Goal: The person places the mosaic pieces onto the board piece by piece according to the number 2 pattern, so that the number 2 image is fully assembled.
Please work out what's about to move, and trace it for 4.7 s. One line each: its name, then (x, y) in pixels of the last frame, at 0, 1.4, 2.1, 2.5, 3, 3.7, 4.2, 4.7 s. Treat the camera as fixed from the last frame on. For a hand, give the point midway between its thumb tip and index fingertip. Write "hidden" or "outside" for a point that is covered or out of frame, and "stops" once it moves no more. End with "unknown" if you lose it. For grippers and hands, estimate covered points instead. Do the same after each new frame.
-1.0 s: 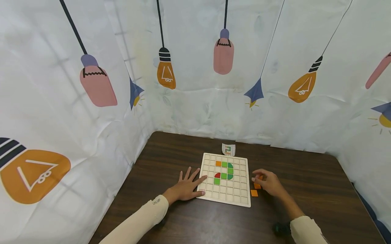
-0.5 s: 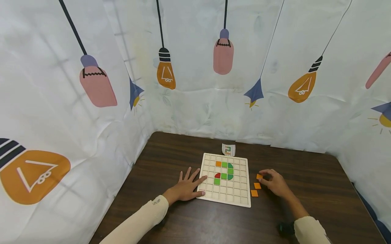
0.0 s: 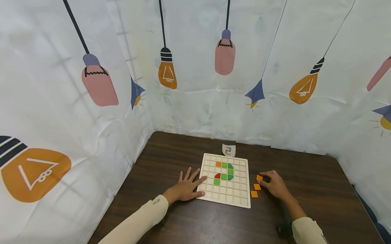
orange square tile: (260, 178) (260, 177) (259, 176) (255, 176) (246, 177) (231, 183) (224, 188) (217, 189)
right hand: (255, 180) (255, 179) (254, 178) (251, 178) (241, 180) (226, 187) (218, 191) (211, 192)

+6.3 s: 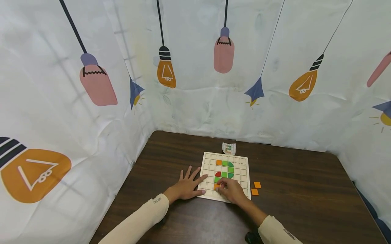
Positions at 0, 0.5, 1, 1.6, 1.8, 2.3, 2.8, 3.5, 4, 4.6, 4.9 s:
right hand: (211, 189) (210, 190) (216, 186) (241, 183) (247, 183) (251, 186) (252, 188) (252, 187) (252, 187) (253, 184) (254, 183)

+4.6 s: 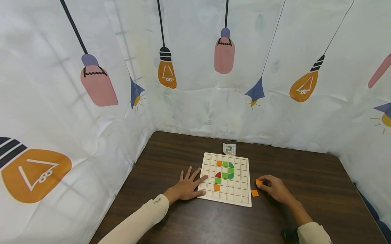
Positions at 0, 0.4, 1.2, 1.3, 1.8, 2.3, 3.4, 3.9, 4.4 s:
orange square tile: (259, 182) (259, 181) (248, 181) (245, 182) (234, 185) (229, 186) (224, 188) stops
right hand: (253, 185) (254, 184) (243, 184) (240, 185) (228, 190) (222, 190) (217, 191) stops

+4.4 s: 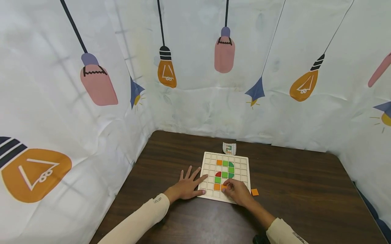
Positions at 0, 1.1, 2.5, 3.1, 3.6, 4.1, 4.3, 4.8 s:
right hand: (217, 190) (237, 189) (248, 194) stops

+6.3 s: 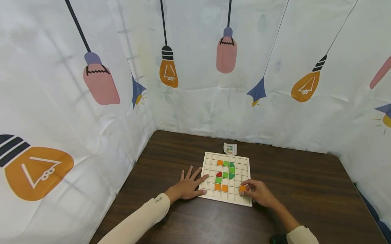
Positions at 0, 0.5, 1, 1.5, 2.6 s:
orange square tile: (242, 188) (236, 188) (233, 188) stops
right hand: (236, 192) (230, 191) (226, 192) stops

